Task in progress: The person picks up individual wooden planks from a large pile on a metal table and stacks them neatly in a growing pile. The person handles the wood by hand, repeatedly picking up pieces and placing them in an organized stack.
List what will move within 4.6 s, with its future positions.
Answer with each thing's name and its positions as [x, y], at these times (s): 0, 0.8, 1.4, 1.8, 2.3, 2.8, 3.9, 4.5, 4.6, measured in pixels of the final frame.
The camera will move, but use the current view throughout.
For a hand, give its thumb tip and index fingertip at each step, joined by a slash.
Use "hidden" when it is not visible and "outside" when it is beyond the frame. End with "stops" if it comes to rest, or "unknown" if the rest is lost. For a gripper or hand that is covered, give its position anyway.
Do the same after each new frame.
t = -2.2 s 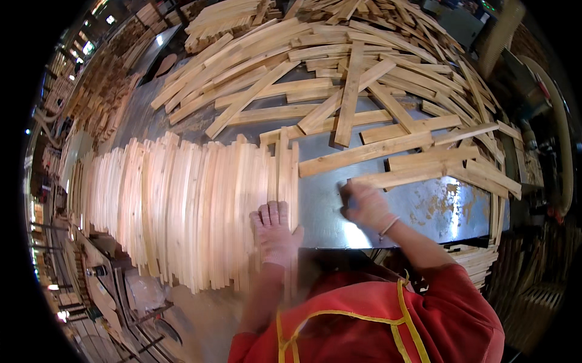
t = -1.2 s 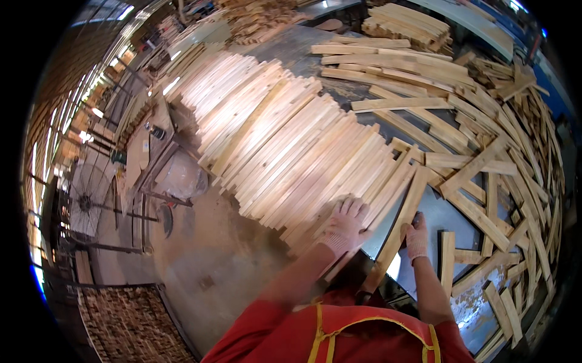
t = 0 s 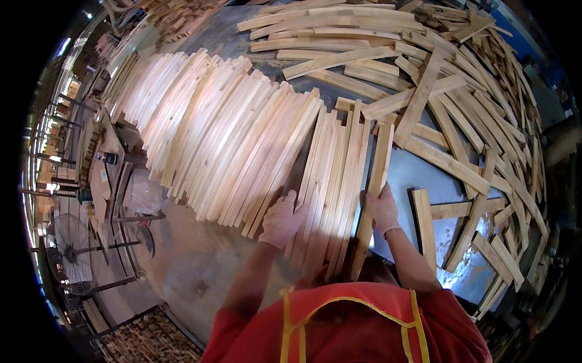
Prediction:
wooden plank: [374, 195] [311, 133] hidden hidden hidden hidden hidden hidden hidden
bundle of pale planks: [329, 192] [284, 130] [256, 146] hidden hidden hidden hidden hidden hidden
wooden plank: [418, 98] [418, 98] [418, 98] [349, 123] [323, 138] [302, 151] hidden hidden hidden
wooden plank: [424, 227] [424, 227] [424, 227] [424, 227] [412, 226] [311, 156] hidden hidden hidden
wooden plank: [446, 165] [446, 165] [446, 165] [446, 165] [446, 165] [446, 165] [362, 191] [305, 167] [305, 167]
wooden plank: hidden hidden hidden [463, 218] [463, 218] [463, 218] [451, 182] [313, 170] [314, 170]
left hand: [305, 205]/[292, 195] [259, 125]/[243, 111] [213, 144]/[202, 122] [320, 184]/[314, 149] [304, 182]/[300, 160] [289, 206]/[284, 177] [371, 228]/[371, 206] [309, 203]/[306, 178] [307, 204]/[306, 179]
right hand: [368, 194]/[379, 183] [300, 138]/[301, 144] [353, 106]/[370, 97] [345, 184]/[367, 163] [401, 230]/[421, 208] [313, 156]/[314, 158] [443, 224]/[460, 209] [316, 178]/[323, 178] [319, 177]/[325, 175]

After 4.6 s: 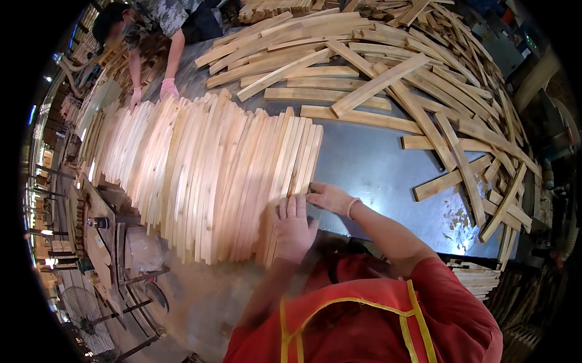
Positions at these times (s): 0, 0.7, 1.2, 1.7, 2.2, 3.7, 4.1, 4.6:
wooden plank: [361, 119] [352, 122] [413, 147] [313, 200] [307, 204] hidden hidden hidden
wooden plank: [380, 84] [380, 84] [380, 84] [380, 84] [417, 119] hidden hidden hidden
wooden plank: hidden hidden hidden hidden hidden [381, 178] [313, 179] hidden
wooden plank: hidden hidden hidden hidden hidden [446, 102] [446, 102] [350, 84]
left hand: [308, 222]/[299, 198] [302, 225]/[298, 203] [262, 271]/[253, 267] [281, 267]/[288, 264] [272, 266]/[277, 266] [312, 229]/[297, 204] [313, 218]/[311, 194] [311, 217]/[313, 194]
right hand: [311, 193]/[316, 190] [385, 143]/[385, 127] [407, 161]/[408, 149] [334, 176]/[342, 164] [418, 165]/[425, 148] [372, 194]/[385, 175] [376, 135]/[374, 122] [387, 125]/[391, 100]

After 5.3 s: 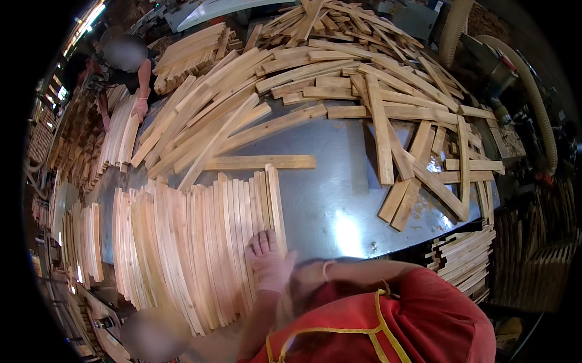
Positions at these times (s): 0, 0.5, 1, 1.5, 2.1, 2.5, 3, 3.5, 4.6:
wooden plank: [379, 127] [381, 133] [316, 218] [286, 232] hidden hidden hidden hidden hidden
wooden plank: [432, 184] [432, 184] [432, 184] [421, 183] [286, 234] hidden hidden hidden hidden
wooden plank: hidden hidden [354, 131] [354, 131] [334, 127] [339, 187] [299, 243] hidden hidden
wooden plank: hidden hidden [434, 122] [434, 122] [434, 122] [434, 122] [434, 122] [276, 121] [318, 229]
wooden plank: [259, 162] [259, 162] [259, 162] [259, 162] [259, 162] [259, 162] [259, 162] [259, 162] [319, 222]
left hand: [289, 254]/[268, 234] [290, 257]/[271, 237] [292, 253]/[273, 235] [298, 262]/[280, 237] [293, 265]/[280, 242] [297, 265]/[281, 242] [313, 259]/[296, 237] [312, 262]/[299, 241] [314, 255]/[299, 235]
right hand: [298, 290]/[292, 277] [371, 132]/[385, 119] [311, 231]/[319, 210] [402, 189]/[405, 175] [361, 144]/[359, 126] [345, 212]/[350, 183] [325, 238]/[318, 224] [312, 154]/[310, 135] [339, 267]/[342, 241]

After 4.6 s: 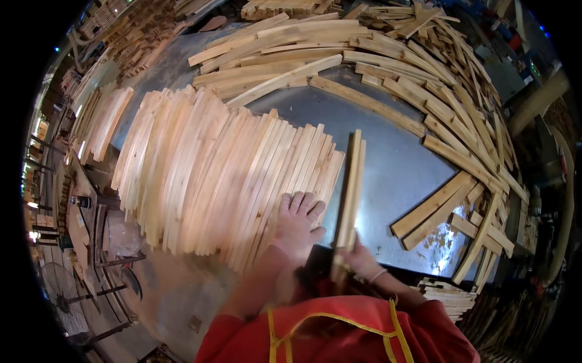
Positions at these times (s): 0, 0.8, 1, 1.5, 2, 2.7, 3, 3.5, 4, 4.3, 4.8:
row of pale planks: [218, 177] [212, 168] [208, 159] [178, 155] stops
pale wooden plank: [284, 79] [284, 79] [284, 79] [284, 79] [261, 96] [230, 146] hidden hidden hidden hidden hidden
wooden plank: hidden [238, 73] [238, 73] [238, 73] [238, 73] [238, 73] [232, 74] [238, 79] [277, 97] [268, 170] [229, 153]
left hand: [325, 229]/[321, 202] [296, 237]/[301, 232] [274, 235]/[288, 222] [219, 206]/[216, 189] [213, 193]/[219, 174] [234, 177]/[231, 154] [228, 173]/[231, 156] [227, 171]/[229, 155] [238, 178]/[236, 155] [253, 181]/[244, 152] [243, 190]/[227, 164]
right hand: [339, 252]/[353, 231] [317, 219]/[329, 221] [291, 207]/[301, 211] [213, 187]/[231, 188] [307, 117]/[312, 97] [231, 187]/[232, 185] [269, 90]/[280, 74] [273, 102]/[284, 92] [293, 159]/[307, 147] [247, 242]/[253, 234] [280, 130]/[282, 103]

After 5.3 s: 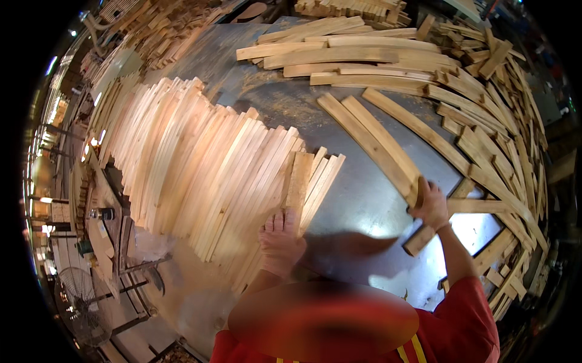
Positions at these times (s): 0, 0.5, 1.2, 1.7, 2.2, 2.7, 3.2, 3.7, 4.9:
wooden plank: [387, 141] [411, 213] [322, 214] hidden hidden hidden hidden hidden hidden
wooden plank: [368, 148] [392, 200] [392, 200] [392, 200] [375, 200] [325, 219] hidden hidden hidden
wooden plank: hidden [469, 188] [469, 188] [454, 170] [408, 224] [359, 265] hidden hidden hidden
wooden plank: hidden [481, 231] [481, 231] [481, 231] [481, 231] [481, 231] [477, 237] [421, 248] [352, 226]
wooden plank: hidden hidden hidden hidden hidden [535, 252] [535, 252] [535, 252] [502, 182]
left hand: [299, 238]/[287, 208] [299, 246]/[281, 211] [308, 248]/[304, 223] [301, 247]/[299, 225] [306, 246]/[301, 224] [320, 244]/[310, 215] [317, 252]/[316, 225] [320, 251]/[318, 226] [328, 258]/[330, 237]
right hand: [410, 212]/[421, 178] [399, 257]/[413, 241] [358, 230]/[362, 215] [461, 179]/[468, 154] [376, 229]/[392, 194] [315, 263]/[332, 240] [479, 223]/[498, 221] [407, 247]/[419, 230] [459, 184]/[466, 184]

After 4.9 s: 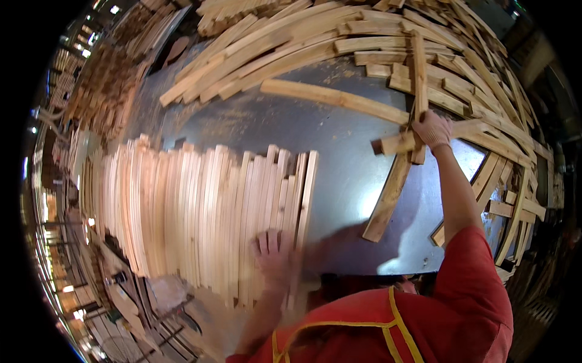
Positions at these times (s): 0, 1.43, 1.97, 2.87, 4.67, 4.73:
wooden plank: [420, 98] [281, 246] [228, 239] [492, 313] hidden hidden
bundle of pale planks: [273, 222] [273, 222] [273, 222] [273, 222] [291, 240] [292, 244]
left hand: [293, 251]/[286, 231] [306, 252]/[288, 231] [255, 229]/[244, 213] [367, 165]/[344, 147] [265, 296]/[268, 292] [286, 305]/[289, 301]
right hand: [412, 125]/[423, 123] [303, 143]/[302, 133] [309, 254]/[306, 231] [467, 305]/[468, 310] [323, 218]/[332, 193] [325, 217]/[332, 193]

